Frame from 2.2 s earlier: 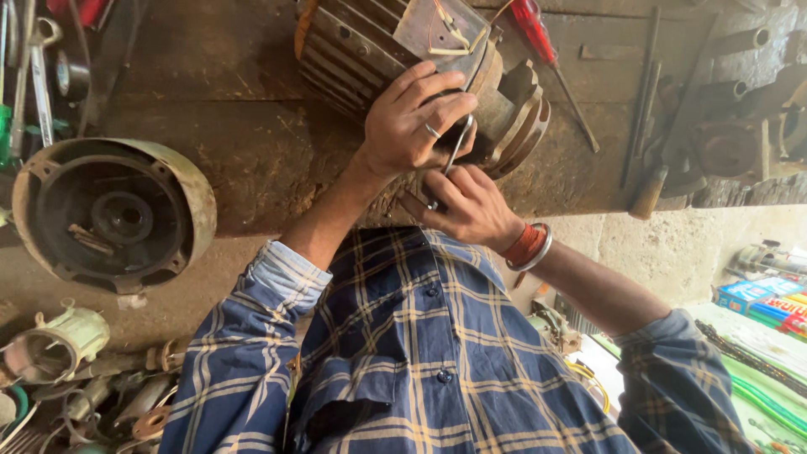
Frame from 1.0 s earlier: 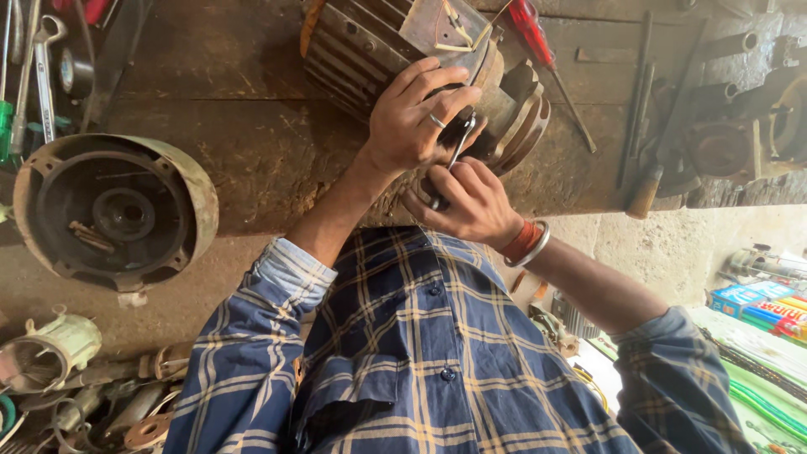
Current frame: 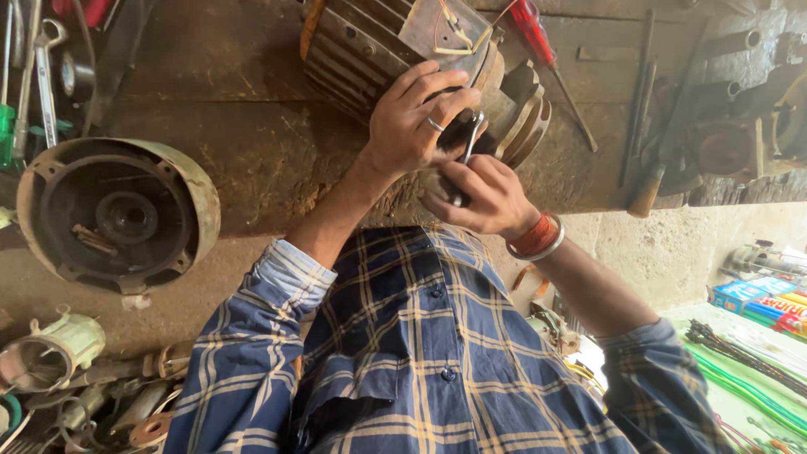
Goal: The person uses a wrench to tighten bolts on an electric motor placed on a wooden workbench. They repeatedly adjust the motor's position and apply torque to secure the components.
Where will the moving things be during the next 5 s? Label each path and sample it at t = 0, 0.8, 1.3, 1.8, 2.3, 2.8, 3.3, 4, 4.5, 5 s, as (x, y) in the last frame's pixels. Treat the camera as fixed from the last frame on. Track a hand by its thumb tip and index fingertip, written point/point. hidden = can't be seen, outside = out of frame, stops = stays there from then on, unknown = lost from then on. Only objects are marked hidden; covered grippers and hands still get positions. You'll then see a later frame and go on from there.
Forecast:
small silver wrench: (468, 153) (518, 124) (454, 156) (522, 102) (454, 162) (454, 162) (453, 162) (520, 95) (481, 160) (522, 88)
right hand: (444, 195)/(422, 196) (535, 112)/(544, 109) (436, 199)/(412, 197) (550, 101)/(553, 90) (429, 205)/(410, 195) (429, 210)/(401, 202) (438, 210)/(409, 209) (554, 77)/(570, 49) (463, 180)/(459, 181) (546, 74)/(552, 47)

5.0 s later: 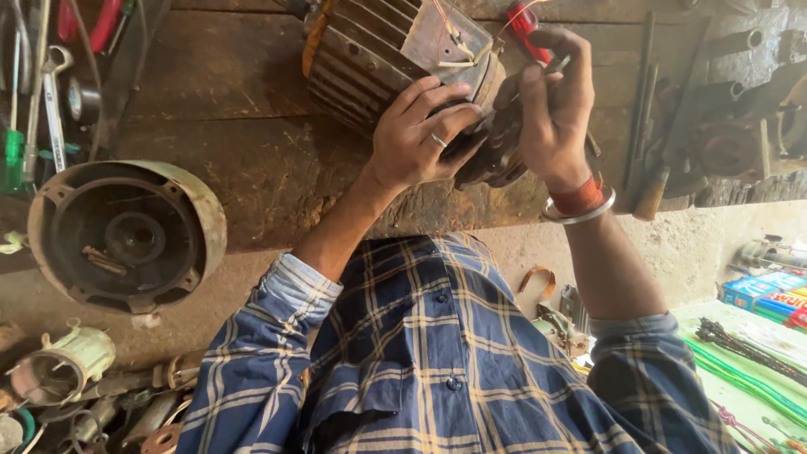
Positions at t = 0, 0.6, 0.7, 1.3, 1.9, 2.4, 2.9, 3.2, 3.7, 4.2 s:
small silver wrench: (520, 93) (517, 92) (520, 94) (463, 162) (516, 139) (472, 170) (469, 160) (513, 97) (474, 160) (511, 150)
right hand: (543, 78)/(548, 52) (532, 77)/(532, 56) (537, 79)/(542, 55) (450, 196)/(426, 201) (525, 129)/(531, 117) (444, 198)/(436, 204) (455, 184)/(440, 177) (533, 70)/(535, 52) (455, 183)/(452, 183) (519, 142)/(530, 142)

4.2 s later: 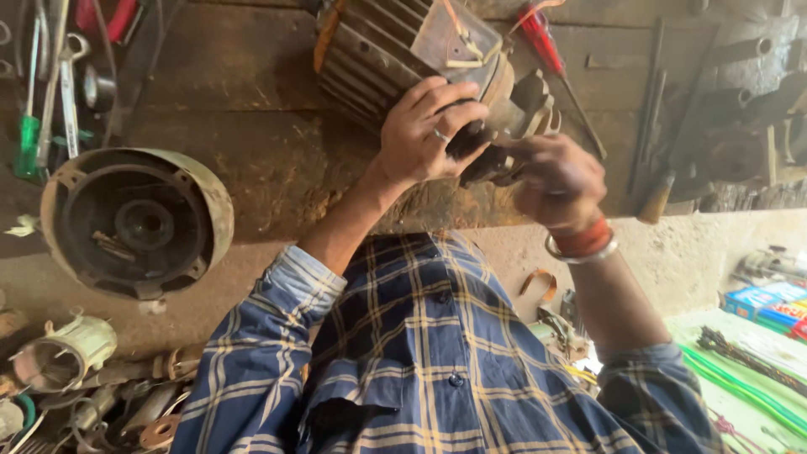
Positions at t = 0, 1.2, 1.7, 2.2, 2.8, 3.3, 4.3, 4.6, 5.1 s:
small silver wrench: (520, 156) (478, 164) (490, 151) (529, 122) (512, 145) (501, 157) (455, 176) (448, 169) (496, 153)
finned electric motor: (424, 74) (422, 79) (419, 71) (417, 73) (423, 72) (414, 72) (424, 74) (411, 73) (450, 68)
left hand: (484, 132)/(475, 106) (485, 156)/(475, 106) (482, 144)/(476, 109) (486, 137)/(474, 110) (486, 142)/(474, 108) (482, 137)/(472, 104) (480, 130)/(471, 108) (471, 130)/(460, 108) (487, 150)/(483, 117)
right hand: (528, 148)/(540, 150) (452, 188)/(442, 194) (479, 171)/(477, 159) (563, 120)/(567, 107) (497, 134)/(506, 124) (503, 171)/(490, 164) (444, 214)/(423, 215) (439, 213)/(411, 212) (477, 185)/(476, 150)

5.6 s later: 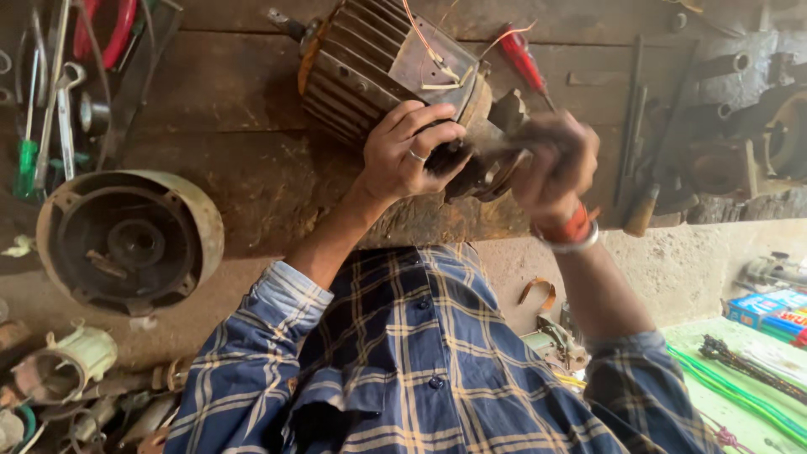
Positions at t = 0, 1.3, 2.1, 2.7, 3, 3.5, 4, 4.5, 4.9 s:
small silver wrench: (512, 146) (522, 133) (498, 160) (510, 116) (483, 164) (511, 108) (482, 172) (502, 127) (495, 171)
left hand: (471, 146)/(457, 126) (474, 146)/(456, 120) (470, 153)/(454, 125) (471, 143)/(459, 124) (472, 152)/(460, 122) (471, 146)/(457, 132) (472, 146)/(463, 118) (477, 156)/(458, 145) (481, 153)/(467, 122)
right hand: (549, 136)/(542, 125) (559, 140)/(560, 126) (502, 161)/(504, 161) (537, 97)/(543, 81) (482, 167)/(475, 175) (530, 91)/(533, 77) (467, 181)/(471, 184) (517, 111)/(514, 100) (499, 169)/(503, 166)

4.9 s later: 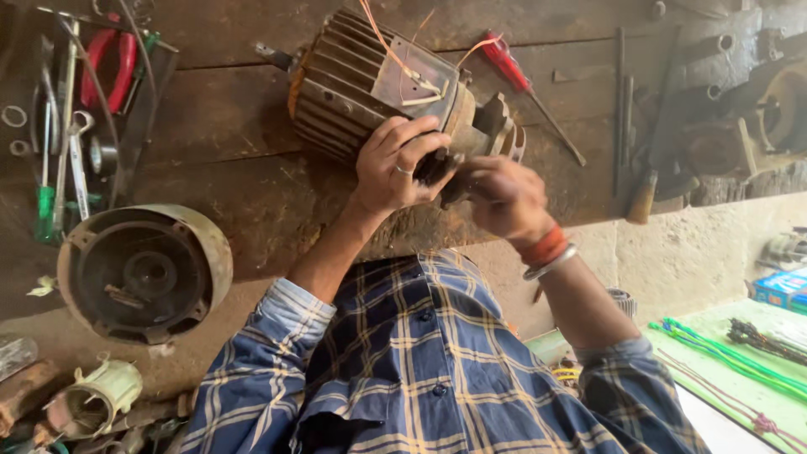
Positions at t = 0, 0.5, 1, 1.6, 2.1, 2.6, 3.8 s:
small silver wrench: (473, 177) (461, 179) (487, 126) (458, 175) (477, 123) (462, 171) (463, 177)
right hand: (477, 174)/(480, 171) (446, 202)/(448, 199) (494, 110)/(496, 104) (438, 196)/(444, 188) (514, 86)/(499, 91) (448, 186)/(445, 183) (437, 196)/(444, 196)

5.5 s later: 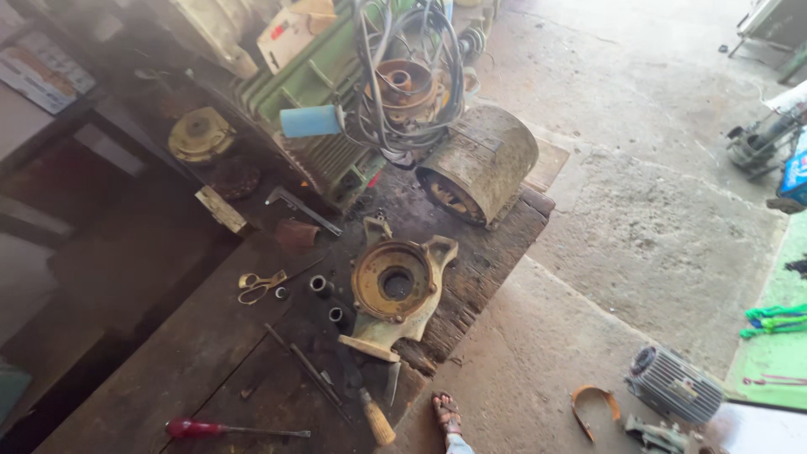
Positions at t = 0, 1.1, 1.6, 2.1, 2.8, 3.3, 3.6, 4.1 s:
left hand: (197, 417)/(183, 407) outside outside outside outside outside outside outside

